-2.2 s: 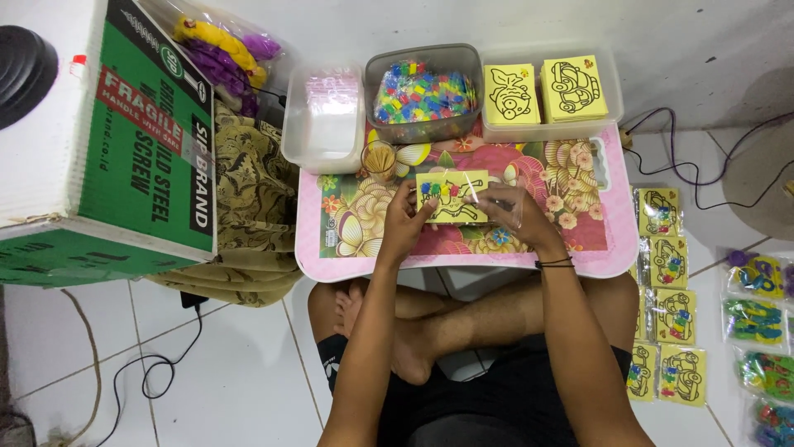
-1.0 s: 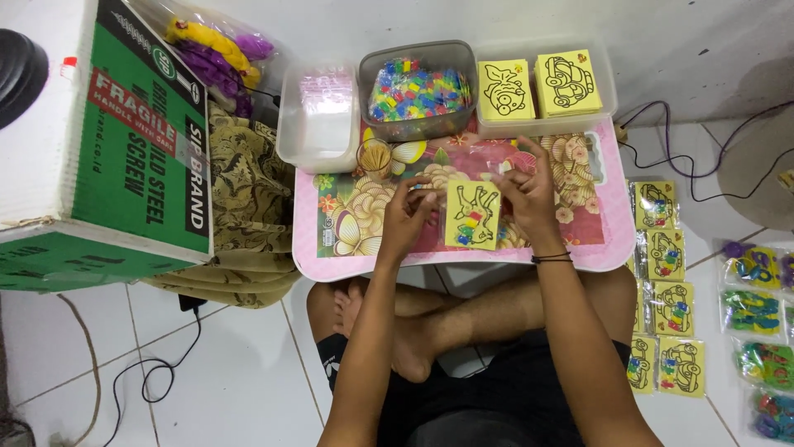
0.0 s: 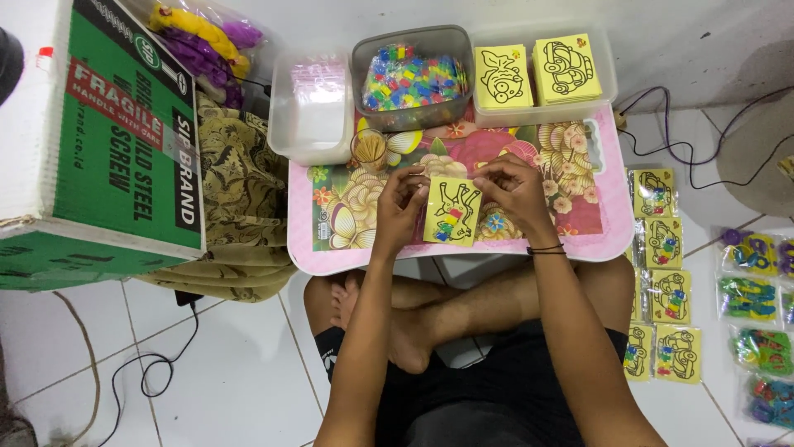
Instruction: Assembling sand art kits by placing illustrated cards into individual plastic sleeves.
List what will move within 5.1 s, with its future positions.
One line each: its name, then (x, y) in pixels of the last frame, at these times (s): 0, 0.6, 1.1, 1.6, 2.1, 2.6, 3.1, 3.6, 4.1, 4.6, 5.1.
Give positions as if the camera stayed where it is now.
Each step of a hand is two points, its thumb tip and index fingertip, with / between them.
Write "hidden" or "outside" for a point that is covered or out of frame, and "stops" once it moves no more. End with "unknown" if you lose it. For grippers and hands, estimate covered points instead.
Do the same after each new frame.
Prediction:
yellow horse card kit in clear sleeve: (453, 211) (462, 208) (456, 208) (458, 198) (447, 196) (453, 192) (449, 192) (468, 186) (515, 182) (675, 211) (713, 267)
left hand: (427, 187)/(423, 168) (435, 193)/(430, 171) (429, 190)/(419, 168) (434, 193)/(422, 172) (422, 185)/(430, 176) (428, 190)/(430, 175) (427, 189)/(429, 170) (422, 187)/(426, 176) (428, 188)/(434, 182) (434, 191)/(439, 185) (429, 196)/(431, 191)
right hand: (473, 181)/(477, 171) (482, 170)/(488, 192) (474, 184)/(481, 189) (476, 175)/(481, 184) (467, 187)/(473, 187) (473, 176)/(474, 175) (469, 186)/(474, 152) (482, 175)/(479, 159) (534, 171)/(533, 150) (700, 211)/(709, 190) (737, 268)/(748, 256)

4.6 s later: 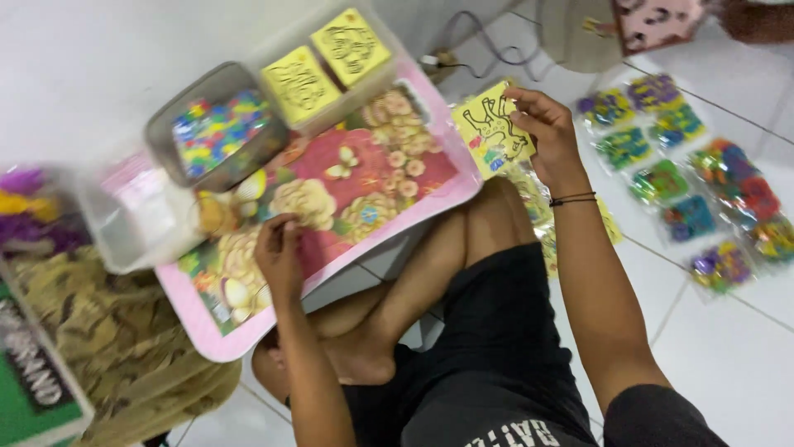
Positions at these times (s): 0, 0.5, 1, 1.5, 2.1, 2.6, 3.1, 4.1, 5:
yellow horse card kit in clear sleeve: (494, 128) (566, 149) (512, 136) (473, 125) (476, 125) (470, 109) hidden hidden hidden
clear plastic sleeve: hidden hidden hidden hidden hidden hidden hidden (117, 197) (154, 203)
left hand: (292, 226)/(294, 218) (292, 232)/(293, 226) (290, 232)/(290, 226) (288, 231)/(288, 222) (288, 228)/(288, 220) (289, 225)/(292, 218) (266, 236)/(267, 230) (283, 237)/(287, 235) (256, 233)/(266, 222)
right hand: (511, 117)/(509, 95) (582, 139)/(584, 125) (526, 134)/(520, 117) (492, 119)/(486, 108) (498, 111)/(490, 97) (437, 35)/(427, 8) (184, 172)/(148, 166) (132, 241)/(162, 223) (176, 163)/(171, 171)

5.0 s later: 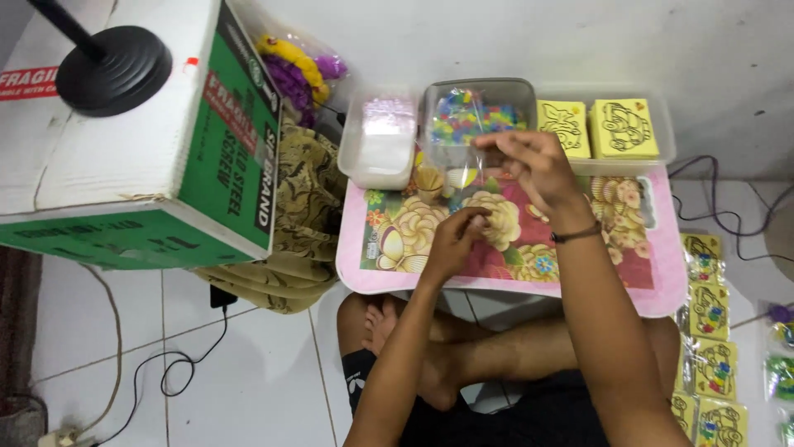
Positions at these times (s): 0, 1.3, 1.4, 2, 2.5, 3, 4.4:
clear plastic sleeve: (455, 151) (507, 249) (505, 246) (505, 228) (507, 224) stops
left hand: (480, 219)/(490, 217) (494, 234)/(486, 236) (493, 236)/(485, 236) (492, 227)/(494, 228) stops
right hand: (503, 138)/(484, 138) (538, 222)/(517, 223) (523, 228)/(516, 228) (516, 233)/(518, 228) (516, 231)/(521, 225) (518, 227)/(519, 216) (534, 216)/(528, 213)

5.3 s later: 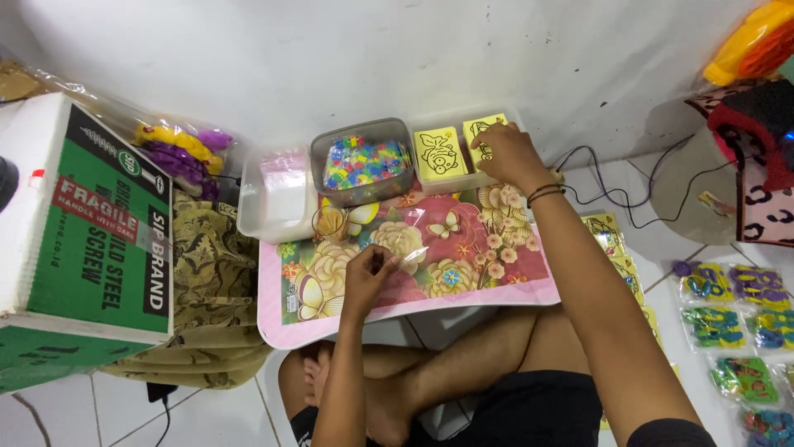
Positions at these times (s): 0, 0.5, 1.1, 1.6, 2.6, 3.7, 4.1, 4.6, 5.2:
yellow car picture card: (489, 139) (487, 140) (488, 141) (499, 124) (441, 188) (443, 219) (442, 222) (433, 234) (436, 243)
right hand: (482, 163)/(476, 151) (493, 166)/(482, 145) (491, 166)/(483, 150) (508, 123)/(497, 120) (462, 191)/(467, 179) (467, 212)/(468, 195) (463, 211)/(463, 194) (450, 221)/(448, 210) (451, 228)/(454, 222)

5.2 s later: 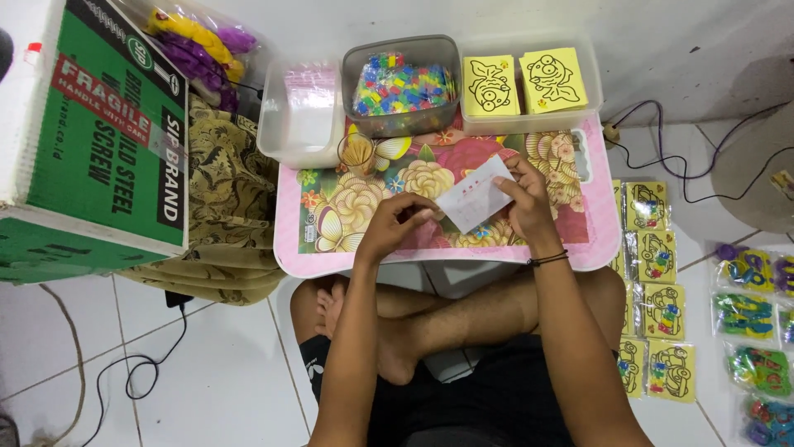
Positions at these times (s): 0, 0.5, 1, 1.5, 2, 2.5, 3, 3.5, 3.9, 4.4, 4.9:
yellow car picture card: (478, 194) (494, 166) (485, 174) (475, 181) (462, 180) (451, 182) (447, 186) (441, 183) (438, 187) stops
clear plastic sleeve: (454, 206) (436, 188) (423, 185) (427, 192) (438, 189) (443, 186) stops
left hand: (433, 214)/(436, 210) (422, 200)/(411, 167) (387, 188)/(398, 171) (398, 194)/(407, 169) (418, 192)/(420, 200) (423, 200)/(420, 189) (421, 199)/(418, 188) (425, 201)/(420, 190) (430, 197)/(424, 196) (430, 199)/(421, 198) (424, 199)/(419, 185)
right hand: (496, 179)/(500, 173) (514, 170)/(519, 148) (503, 184)/(507, 180) (490, 186)/(488, 175) (491, 173)/(500, 161) (491, 176)/(491, 166) (482, 188)/(486, 175) (479, 185)/(481, 170) (477, 188)/(477, 170) (476, 193)/(477, 182) (475, 193)/(473, 185)

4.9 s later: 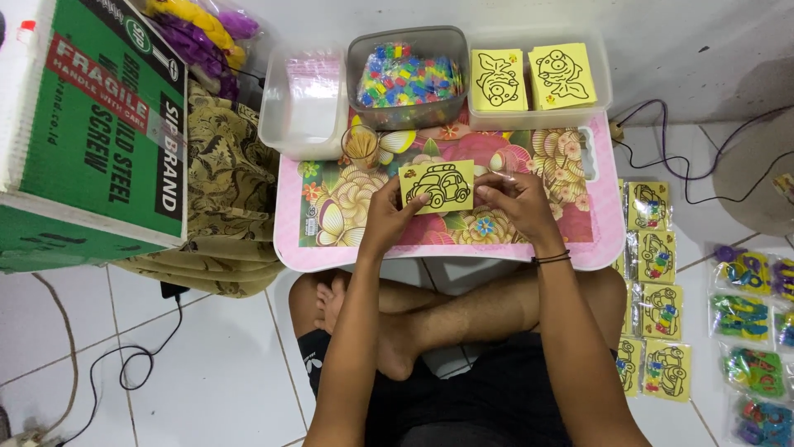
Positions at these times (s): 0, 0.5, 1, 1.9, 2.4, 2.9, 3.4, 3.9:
clear plastic sleeve: (449, 185) (448, 180) (447, 178) (441, 177) (433, 185) stops
left hand: (428, 197)/(423, 182) (427, 194)/(418, 178) (422, 193)/(414, 173) (411, 189)/(398, 161) (414, 192)/(412, 185) (414, 192)/(411, 176) (411, 193)/(409, 167) (411, 190)/(405, 162)
right hand: (480, 191)/(478, 183) (487, 181)/(481, 176) (509, 166)/(500, 169) (449, 104)/(442, 96) (394, 91)/(387, 89) (391, 93)/(380, 84) (364, 135)/(365, 138) (382, 146)/(376, 150)

